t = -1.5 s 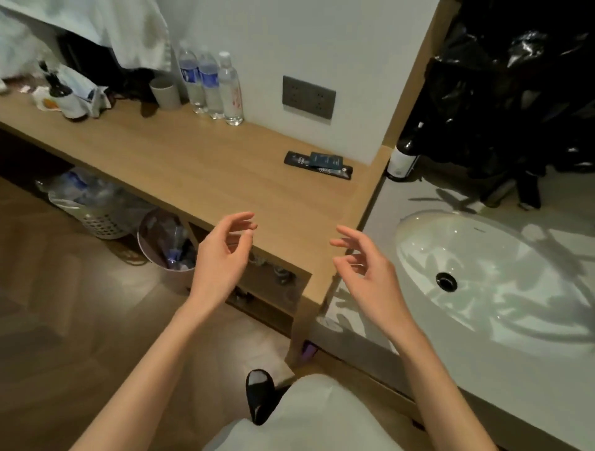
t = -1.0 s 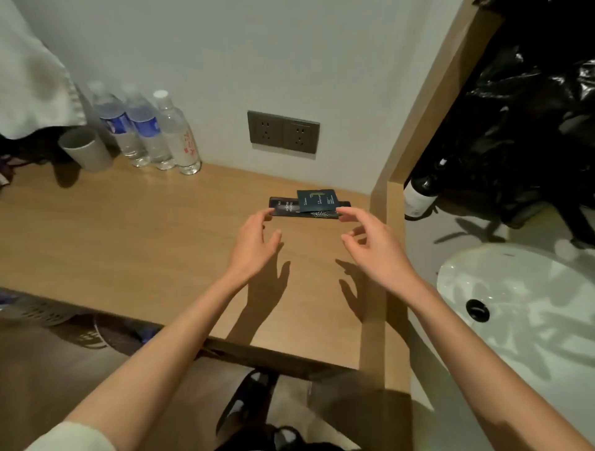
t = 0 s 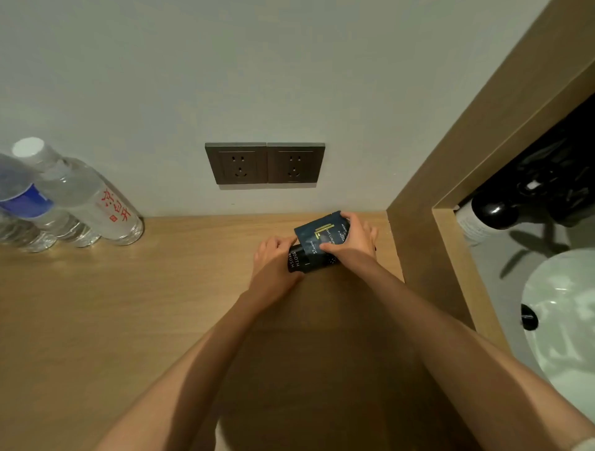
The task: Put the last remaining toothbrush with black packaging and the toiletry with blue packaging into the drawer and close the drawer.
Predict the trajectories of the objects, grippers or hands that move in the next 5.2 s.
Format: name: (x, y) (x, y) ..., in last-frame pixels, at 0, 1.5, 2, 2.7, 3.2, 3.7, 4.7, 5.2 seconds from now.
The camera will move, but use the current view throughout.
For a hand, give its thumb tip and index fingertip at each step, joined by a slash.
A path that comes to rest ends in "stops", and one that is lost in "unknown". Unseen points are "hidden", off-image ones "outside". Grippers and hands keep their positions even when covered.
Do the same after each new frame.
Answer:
black toothbrush packet: (318, 259) outside outside outside outside outside outside outside
blue toiletry sachet: (323, 234) outside hidden outside outside outside stops
left hand: (301, 271)/(294, 234) outside outside outside outside outside outside outside

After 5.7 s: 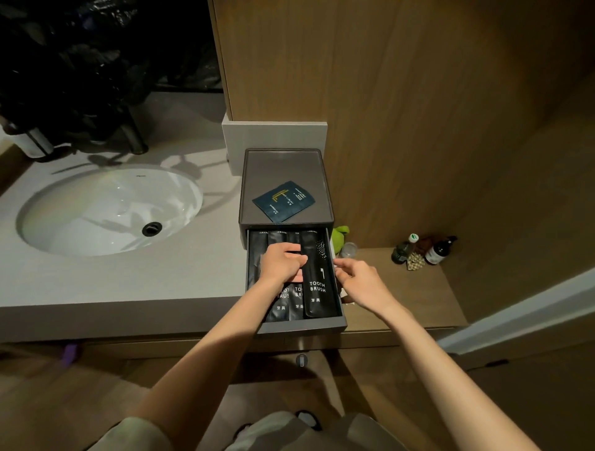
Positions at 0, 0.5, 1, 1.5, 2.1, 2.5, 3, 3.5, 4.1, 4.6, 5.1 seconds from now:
blue toiletry sachet: (284, 202) (284, 202) (284, 202) (288, 199) (287, 197) (281, 200) (277, 205) (285, 273) (304, 295) (299, 302) (272, 288)
left hand: (304, 260)/(300, 250) (312, 289)/(310, 248) (313, 297)/(314, 254) (286, 201)/(273, 177) (291, 213)/(282, 176) (290, 223)/(279, 177) (270, 202)/(271, 183) (279, 268)/(276, 258) (300, 289)/(289, 276) (286, 296)/(282, 289) (272, 330)/(270, 311)
right hand: (337, 268)/(332, 259) (332, 280)/(332, 258) (333, 280)/(332, 258) (331, 266)/(330, 241) (316, 229)/(314, 199) (300, 202)/(309, 185) (309, 193)/(302, 183) (311, 245)/(302, 233) (336, 291)/(328, 271) (318, 311)/(312, 293) (311, 326)/(305, 309)

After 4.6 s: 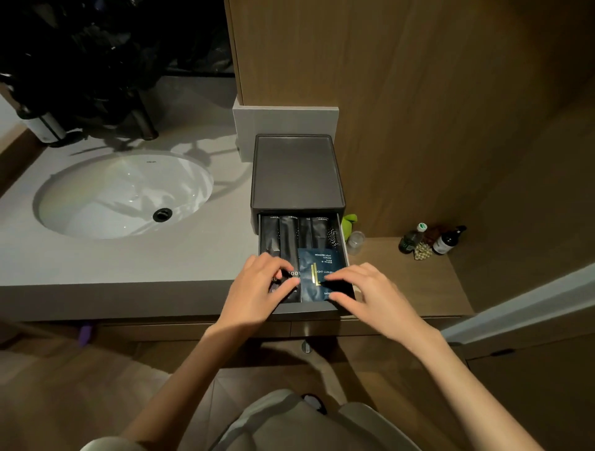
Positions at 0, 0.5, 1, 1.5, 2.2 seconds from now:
blue toiletry sachet: (322, 273) (300, 256) (300, 256) (300, 256) hidden
dark gray amenity box drawer: (304, 264) (302, 262) (299, 244) (298, 227) (298, 222)
left hand: (299, 278)/(295, 271) (285, 310)/(282, 293) (278, 278)/(276, 266) (271, 230)/(278, 195) (264, 205)/(283, 181)
right hand: (330, 293)/(324, 276) (323, 308)/(317, 292) (321, 278)/(315, 263) (318, 236)/(314, 198) (325, 214)/(311, 192)

